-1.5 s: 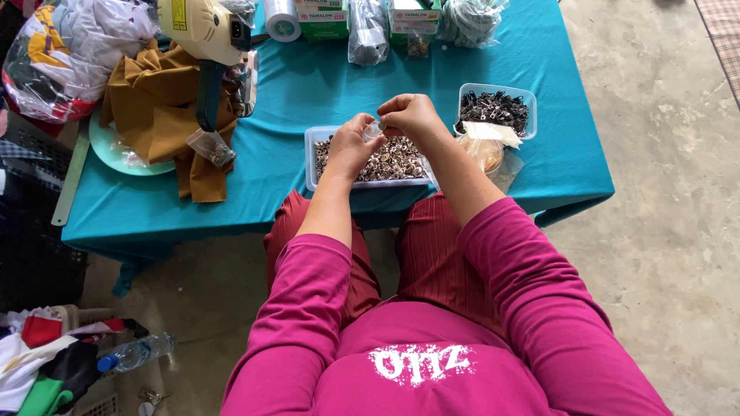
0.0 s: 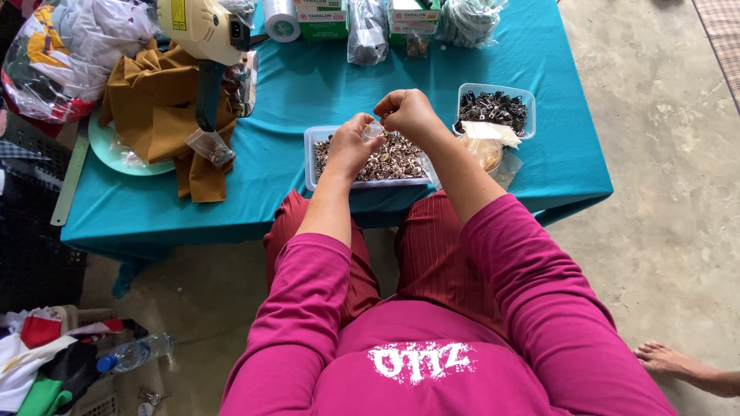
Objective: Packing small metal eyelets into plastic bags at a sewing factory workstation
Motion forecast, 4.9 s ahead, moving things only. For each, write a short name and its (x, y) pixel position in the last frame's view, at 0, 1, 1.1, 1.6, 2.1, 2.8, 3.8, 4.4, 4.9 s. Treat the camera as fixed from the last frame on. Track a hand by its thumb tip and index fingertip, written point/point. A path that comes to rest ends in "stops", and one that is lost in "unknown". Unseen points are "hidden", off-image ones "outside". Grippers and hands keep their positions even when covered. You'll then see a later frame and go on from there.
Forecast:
left hand: (382, 140)/(376, 125) (382, 139)/(379, 124) (382, 140)/(378, 125) (383, 140)/(377, 125) (383, 140)/(378, 125) (383, 139)/(375, 121) (390, 142)/(392, 128) (391, 148)/(391, 136) (384, 126)/(387, 126)
right hand: (384, 122)/(373, 111) (384, 125)/(371, 112) (382, 125)/(370, 112) (380, 125)/(371, 113) (387, 122)/(370, 108) (377, 77)/(365, 80) (379, 112)/(380, 101) (389, 108)/(392, 106) (377, 121)/(382, 118)

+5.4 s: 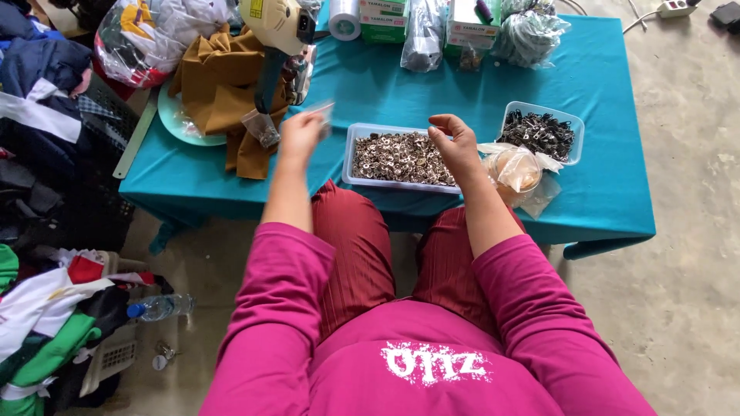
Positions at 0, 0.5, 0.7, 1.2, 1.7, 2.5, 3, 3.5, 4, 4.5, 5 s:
small clear zip bag of eyelets: (318, 119) (274, 158) (274, 154) (267, 149) stops
small clear zip bag: hidden hidden (550, 206) (540, 190) (530, 76) (414, 137) (414, 140) (412, 147) (414, 151) (416, 150) (410, 158)
left hand: (325, 122)/(328, 121) (259, 151)/(259, 143) (264, 150)/(242, 139) (358, 100)/(334, 70) (428, 129)/(439, 127) (411, 121)/(420, 112) (415, 124)/(417, 125) (418, 127)/(421, 126) (418, 119)/(423, 142) (424, 116)/(436, 122) (429, 125)/(438, 131)
right hand: (429, 128)/(430, 118) (549, 117)/(550, 113) (560, 134)/(562, 131) (540, 172)/(542, 145) (534, 93)/(525, 82) (435, 118)/(436, 103) (432, 120)/(436, 104) (420, 134)/(419, 128) (427, 133)/(424, 128) (430, 131)/(426, 128) (426, 143)/(415, 137)

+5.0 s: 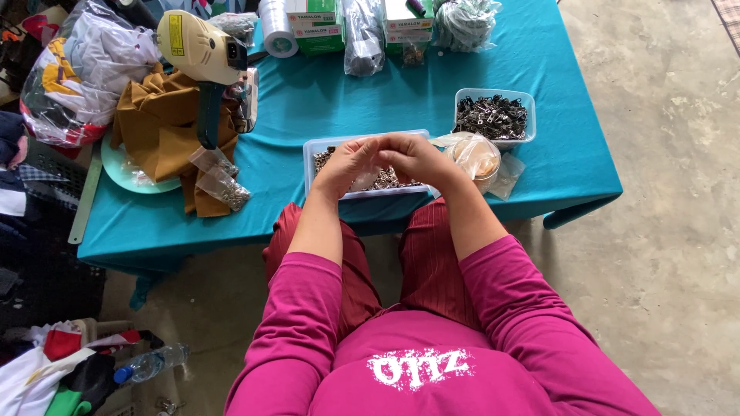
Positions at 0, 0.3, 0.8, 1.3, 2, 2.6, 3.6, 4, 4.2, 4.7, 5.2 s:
small clear zip bag: (365, 174) (366, 182) (373, 190) (365, 155) (350, 143) (349, 144) (358, 142) (363, 146) (366, 146) stops
left hand: (380, 137)/(391, 140) (386, 144)/(387, 169) (398, 170)/(388, 177) (371, 135)/(373, 127) (354, 124)/(345, 114) (356, 126)/(345, 116) (377, 146)/(358, 126) (380, 150)/(367, 135) (381, 152)/(371, 137) (385, 142)/(370, 125) (387, 148)/(371, 127)
right hand: (381, 155)/(369, 151) (383, 145)/(383, 176) (393, 135)/(384, 187) (401, 113)/(394, 118) (384, 165)/(377, 159) (387, 166)/(375, 162) (392, 149)/(385, 126) (392, 138)/(388, 123) (393, 142)/(388, 126) (395, 132)/(391, 113) (386, 132)/(382, 115)

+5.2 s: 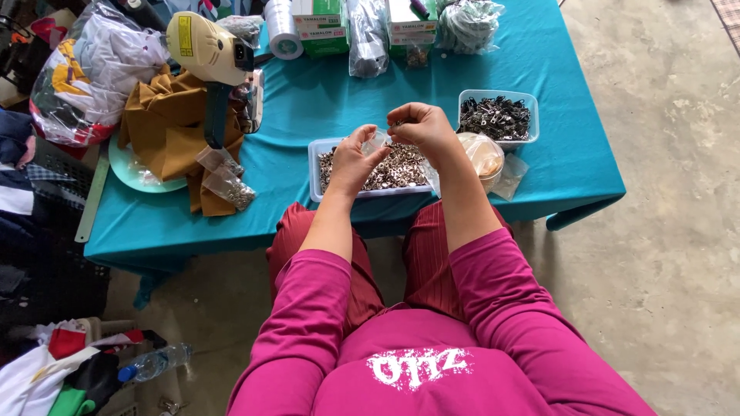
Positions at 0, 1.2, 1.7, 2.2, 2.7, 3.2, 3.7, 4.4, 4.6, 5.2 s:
small clear zip bag: (375, 143) (377, 143) (377, 143) (375, 144) (376, 144) (375, 142) (374, 142) (378, 143) (378, 143) (352, 136)
handful of metal eyelets: (393, 131) (390, 136) (390, 134) (389, 134) (389, 136) (385, 135) (380, 138) (387, 131) hidden hidden
left hand: (393, 148)/(377, 126) (394, 151)/(380, 132) (393, 152)/(380, 132) (392, 152)/(380, 131) (393, 150)/(381, 131) (392, 141)/(379, 130) (391, 144)/(382, 134) (393, 148)/(382, 134) (393, 146)/(380, 132) (358, 124)/(345, 114)
right hand: (392, 131)/(388, 114) (390, 137)/(383, 123) (391, 138)/(383, 124) (391, 137)/(382, 124) (390, 139)/(381, 126) (391, 137)/(380, 119) (391, 140)/(375, 127) (394, 132)/(379, 119) (391, 127)/(381, 119) (372, 181)/(363, 158)

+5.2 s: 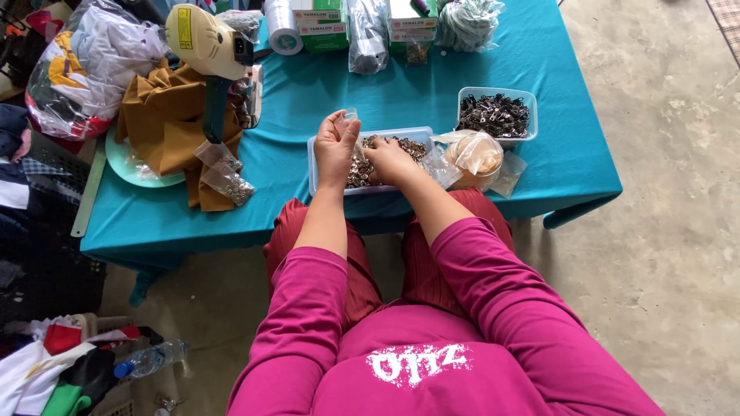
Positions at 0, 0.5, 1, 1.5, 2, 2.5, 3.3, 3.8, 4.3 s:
small clear zip bag: (351, 132) (350, 128) (369, 140) (374, 143) stops
handful of metal eyelets: hidden (380, 146) (392, 136) stops
left hand: (358, 120)/(345, 110) (364, 125)/(348, 114) (384, 142)/(368, 126) (388, 150)/(376, 134) (390, 154)/(383, 139) stops
right hand: (370, 178)/(362, 154) (388, 155)/(375, 148) (390, 137)/(388, 120) (392, 138)/(390, 122) (390, 142)/(385, 130) stops

